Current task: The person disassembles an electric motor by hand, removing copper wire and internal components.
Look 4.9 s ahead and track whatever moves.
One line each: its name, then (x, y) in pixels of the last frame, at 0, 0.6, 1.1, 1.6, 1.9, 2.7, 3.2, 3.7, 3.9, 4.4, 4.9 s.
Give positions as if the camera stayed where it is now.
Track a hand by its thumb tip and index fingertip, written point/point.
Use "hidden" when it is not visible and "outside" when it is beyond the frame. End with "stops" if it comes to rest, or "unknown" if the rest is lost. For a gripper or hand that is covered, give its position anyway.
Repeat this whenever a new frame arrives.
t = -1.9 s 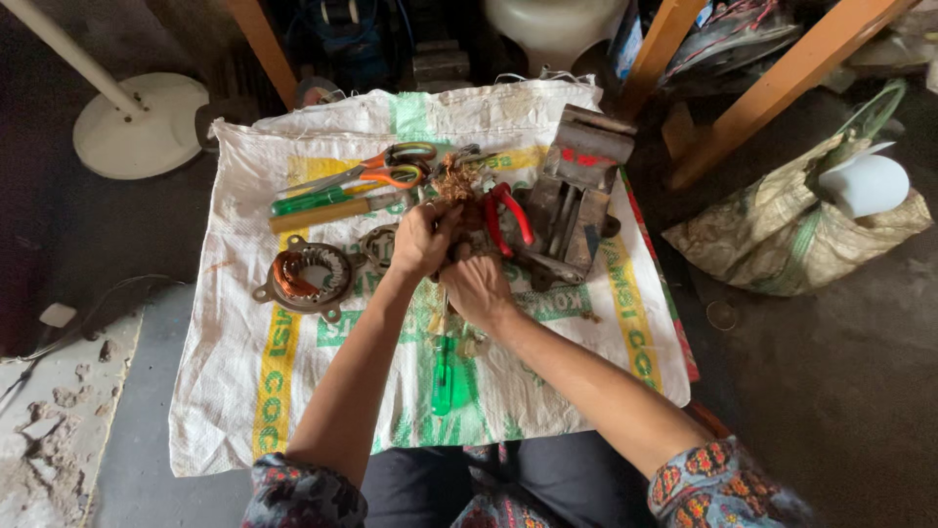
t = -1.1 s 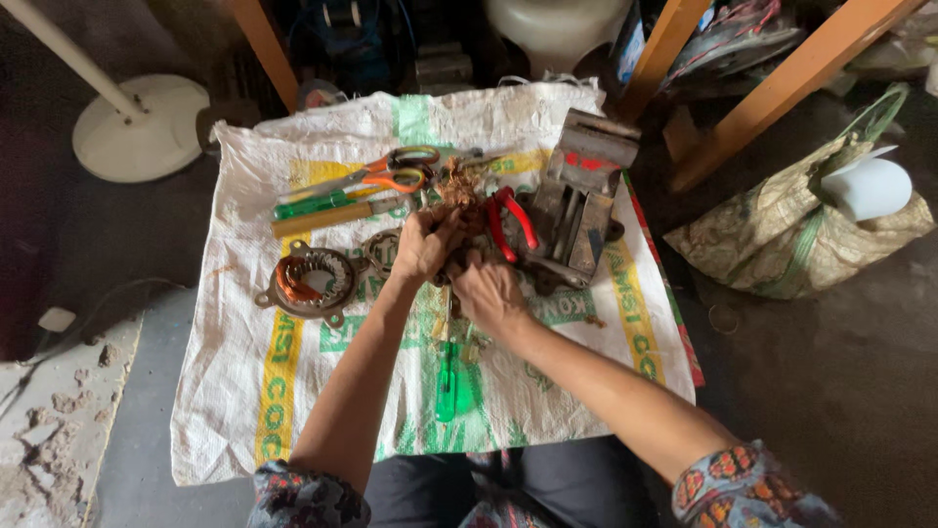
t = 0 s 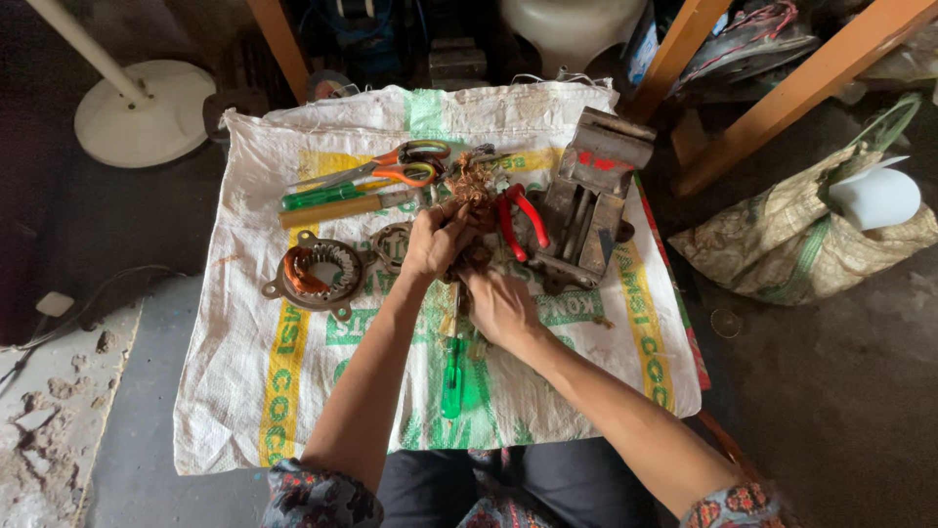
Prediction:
thick brown laminated stator core: (469, 252) (474, 254) (478, 254) (477, 254) (474, 257) (471, 252) (463, 256) (448, 263) (465, 258) stops
small green piece of sandpaper: hidden hidden hidden hidden hidden hidden (508, 242) (459, 233) (466, 224) hidden hidden
left hand: (467, 212)/(468, 223) (468, 212)/(474, 218) (468, 212)/(473, 220) (471, 213)/(467, 223) (468, 216)/(469, 217) (483, 242)/(467, 246) (460, 229)/(444, 213) (469, 282)/(446, 249) (474, 283)/(462, 258) (473, 282)/(462, 271) (477, 283)/(466, 275)
right hand: (488, 288)/(473, 278) (492, 281)/(476, 264) (488, 277)/(477, 268) (492, 275)/(485, 268) (493, 286)/(488, 294) (515, 282)/(499, 248) (510, 277)/(508, 243) (487, 274)/(459, 232) (491, 253)/(461, 217) (485, 281)/(458, 225) (496, 259)/(458, 224)

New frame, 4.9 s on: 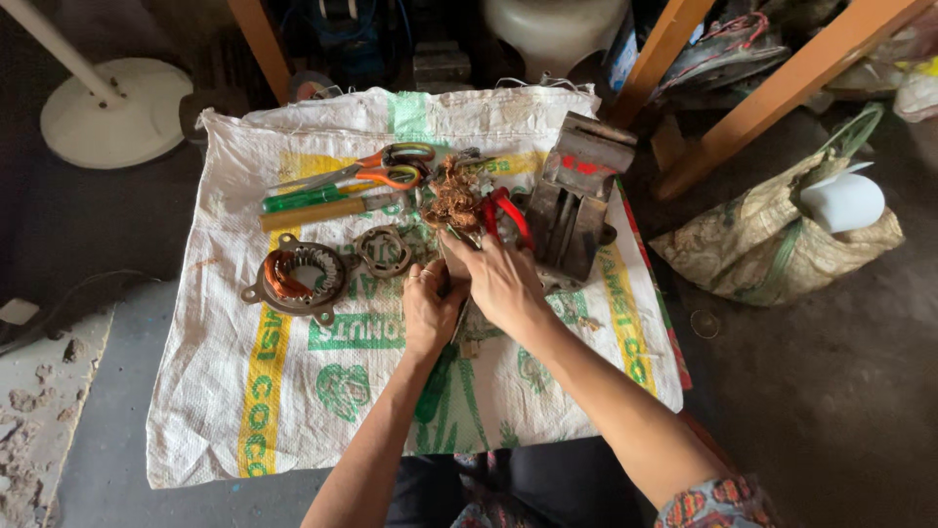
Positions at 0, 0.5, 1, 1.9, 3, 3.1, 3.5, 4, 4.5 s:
left hand: (467, 285)/(455, 277) (464, 285)/(454, 264) (465, 288)/(456, 270) (468, 256)/(456, 250) (457, 258)/(462, 262) (455, 260)/(461, 256) (457, 263)/(461, 255) (457, 266)/(458, 256) (448, 271)/(456, 266)
right hand: (486, 261)/(448, 226) (480, 260)/(441, 233) (485, 266)/(445, 228) (523, 278)/(500, 221) (438, 253)/(446, 214) (431, 231)/(437, 205) (439, 270)/(448, 228) (425, 278)/(445, 233) (411, 221)/(434, 241)

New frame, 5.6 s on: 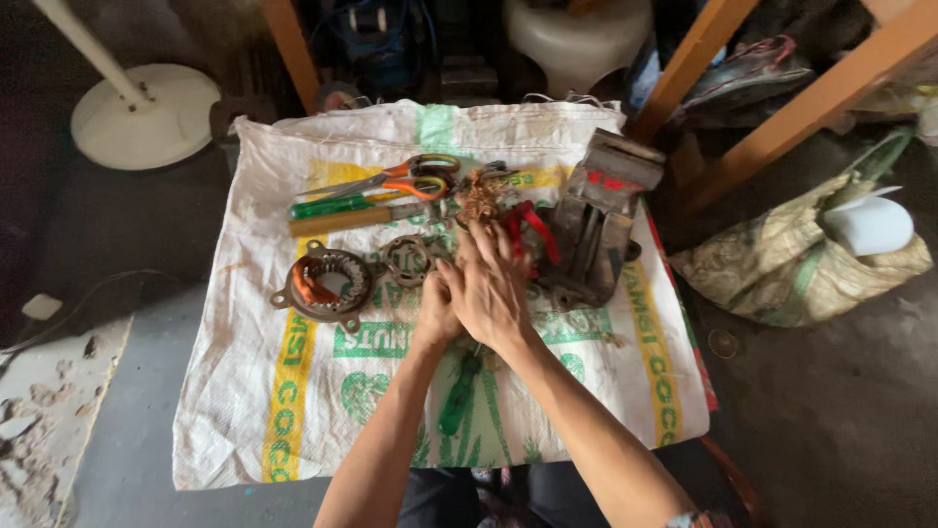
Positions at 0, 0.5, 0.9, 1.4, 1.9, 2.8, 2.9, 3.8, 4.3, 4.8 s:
small green piece of sandpaper: hidden hidden hidden (470, 268) (533, 256) (480, 266) (475, 268) stops
left hand: (474, 279)/(479, 276) (474, 281)/(472, 266) (476, 274)/(479, 272) (467, 270)/(477, 253) (488, 296)/(476, 253) (479, 290)/(462, 250) stops
right hand: (440, 262)/(461, 225) (428, 242)/(454, 237) (430, 303)/(466, 252) (452, 329)/(476, 272) (520, 287)/(533, 258) (486, 278)/(464, 235) (511, 309)/(481, 273) (506, 310)/(477, 268) (502, 314)/(472, 269) (504, 316)/(481, 270)

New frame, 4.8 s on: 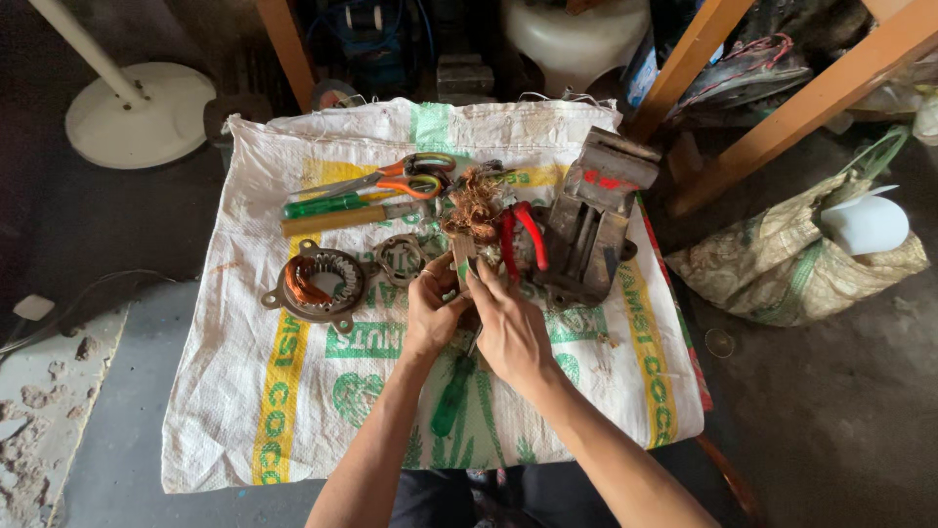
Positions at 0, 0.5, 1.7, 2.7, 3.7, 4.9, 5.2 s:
small green piece of sandpaper: (465, 268) (469, 270) (517, 260) hidden hidden (452, 233) (468, 229)
left hand: (475, 292)/(456, 248) (477, 292)/(458, 250) (480, 291)/(448, 243) (473, 269)/(465, 244) (478, 276)/(466, 245) (481, 297)/(469, 251) (484, 293)/(461, 251)
right hand: (498, 316)/(475, 271) (498, 317)/(477, 270) (517, 293)/(519, 258) (464, 298)/(466, 258) (479, 326)/(468, 273) (486, 247)/(459, 236) (482, 245)/(476, 232)

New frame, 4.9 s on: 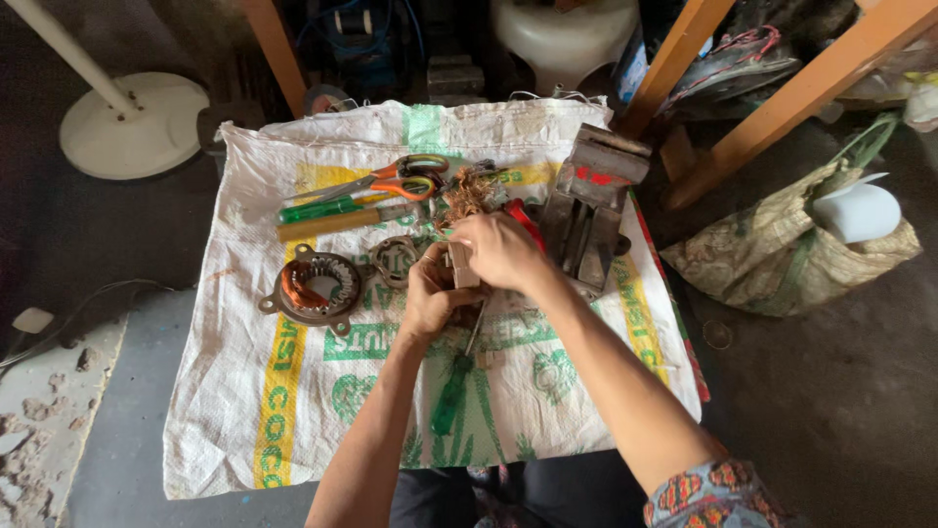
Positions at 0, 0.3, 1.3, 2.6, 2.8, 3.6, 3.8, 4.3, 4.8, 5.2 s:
thick brown laminated stator core: (462, 267) (459, 266) (455, 265) (475, 200) (474, 194) (466, 198) stops
thin grey slotted stator ring: (397, 261) (397, 261) (397, 261) (397, 261) (397, 261) (393, 256) (399, 251) (464, 253) (465, 275) (458, 276)
small green piece of sandpaper: (447, 233) (461, 228) (456, 226) (501, 255) (503, 256) (503, 259) (500, 260) (500, 256) (473, 245) (468, 250)
left hand: (478, 296)/(465, 251) (481, 292)/(456, 251) (479, 289)/(457, 250) (486, 220)/(490, 176) (490, 220)/(492, 169) (402, 264)/(395, 259) (413, 262)/(411, 258) (453, 255)/(456, 256) (470, 297)/(469, 287) (478, 301)/(471, 284)
right hand: (481, 246)/(454, 237) (477, 244)/(470, 231) (459, 244)/(453, 236) (505, 282)/(507, 258) (508, 281)/(510, 258) (512, 278)/(514, 253) (509, 280)/(510, 257) (516, 289)/(514, 256) (484, 261)/(479, 239) (474, 272)/(468, 251)

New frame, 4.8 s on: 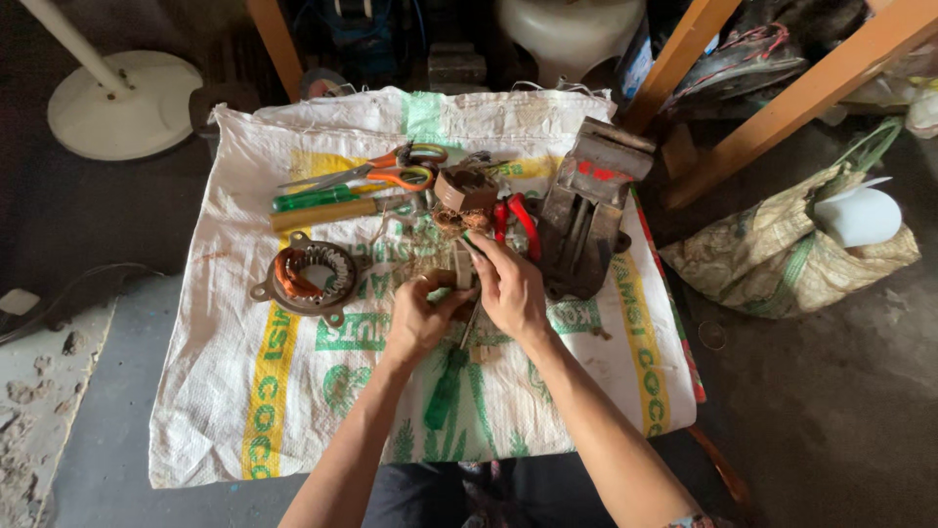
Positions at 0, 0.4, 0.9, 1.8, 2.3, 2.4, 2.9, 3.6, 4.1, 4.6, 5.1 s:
thin grey slotted stator ring: (460, 271) (453, 272) (455, 287) (455, 292) (456, 286) (455, 273) stops
small green piece of sandpaper: (469, 241) (464, 246) (464, 258) (469, 275) (466, 267) (467, 270) (449, 258) (455, 251) (469, 263) (458, 231) (456, 241)
left hand: (465, 294)/(463, 283) (472, 298)/(466, 280) (472, 296)/(468, 283) (473, 297)/(469, 280) (471, 305)/(459, 301) (470, 302)/(467, 286) (468, 299)/(464, 288) (470, 296)/(458, 298) (473, 296)/(453, 299) (469, 299)/(469, 282) (465, 293)/(465, 281)
right hand: (479, 257)/(475, 235) (469, 268)/(463, 247) (491, 300)/(464, 264) (484, 308)/(459, 272) (488, 293)/(462, 270) (491, 293)/(467, 277) (469, 284)/(445, 264) (493, 272)/(448, 254) (502, 286)/(463, 262) (478, 250)/(455, 231) (475, 260)/(447, 241)

